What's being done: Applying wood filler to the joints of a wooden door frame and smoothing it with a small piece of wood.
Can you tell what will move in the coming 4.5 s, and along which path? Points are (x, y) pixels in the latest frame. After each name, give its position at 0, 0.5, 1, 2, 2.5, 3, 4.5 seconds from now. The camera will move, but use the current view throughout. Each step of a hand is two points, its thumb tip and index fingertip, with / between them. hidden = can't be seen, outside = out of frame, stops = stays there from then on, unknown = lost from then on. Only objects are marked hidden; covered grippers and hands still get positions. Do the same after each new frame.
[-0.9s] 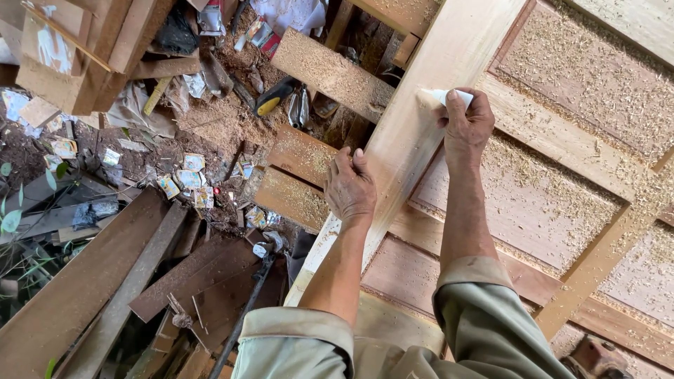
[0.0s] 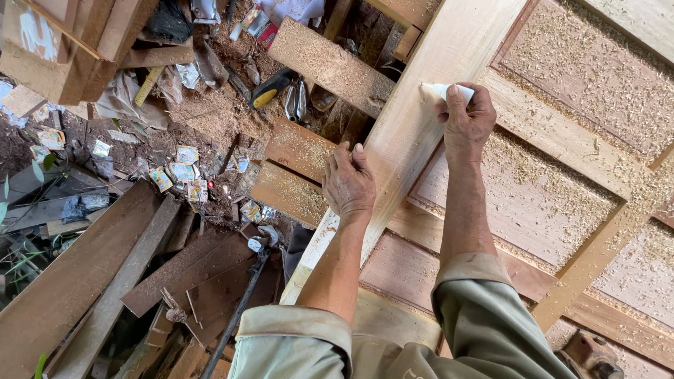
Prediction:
right hand: (451, 85)/(454, 87) (453, 85)/(455, 87) (452, 86)/(455, 88) (451, 87)/(453, 89) (452, 86)/(454, 88) (470, 87)/(473, 89) (450, 89)/(455, 91)

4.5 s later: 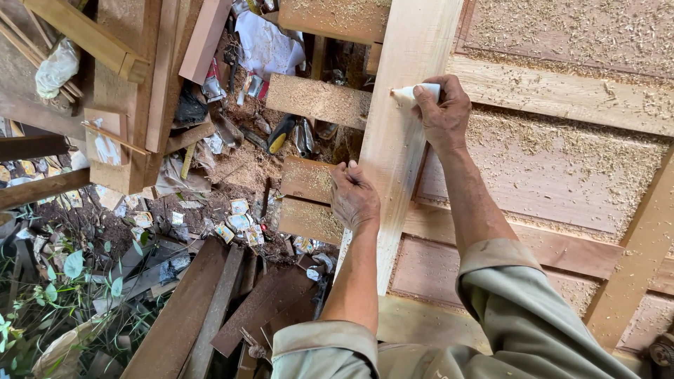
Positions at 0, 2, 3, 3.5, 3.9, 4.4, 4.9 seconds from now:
small white glue bottle: (419, 94) outside outside outside outside outside outside
electric planer with red handle: (660, 358) (660, 358) (660, 358) (660, 358) (660, 358) (660, 358) outside
left hand: (354, 163)/(346, 166) (371, 180)/(353, 170) outside (574, 352)/(568, 323) unknown
right hand: (417, 86)/(423, 86) outside outside outside outside outside outside

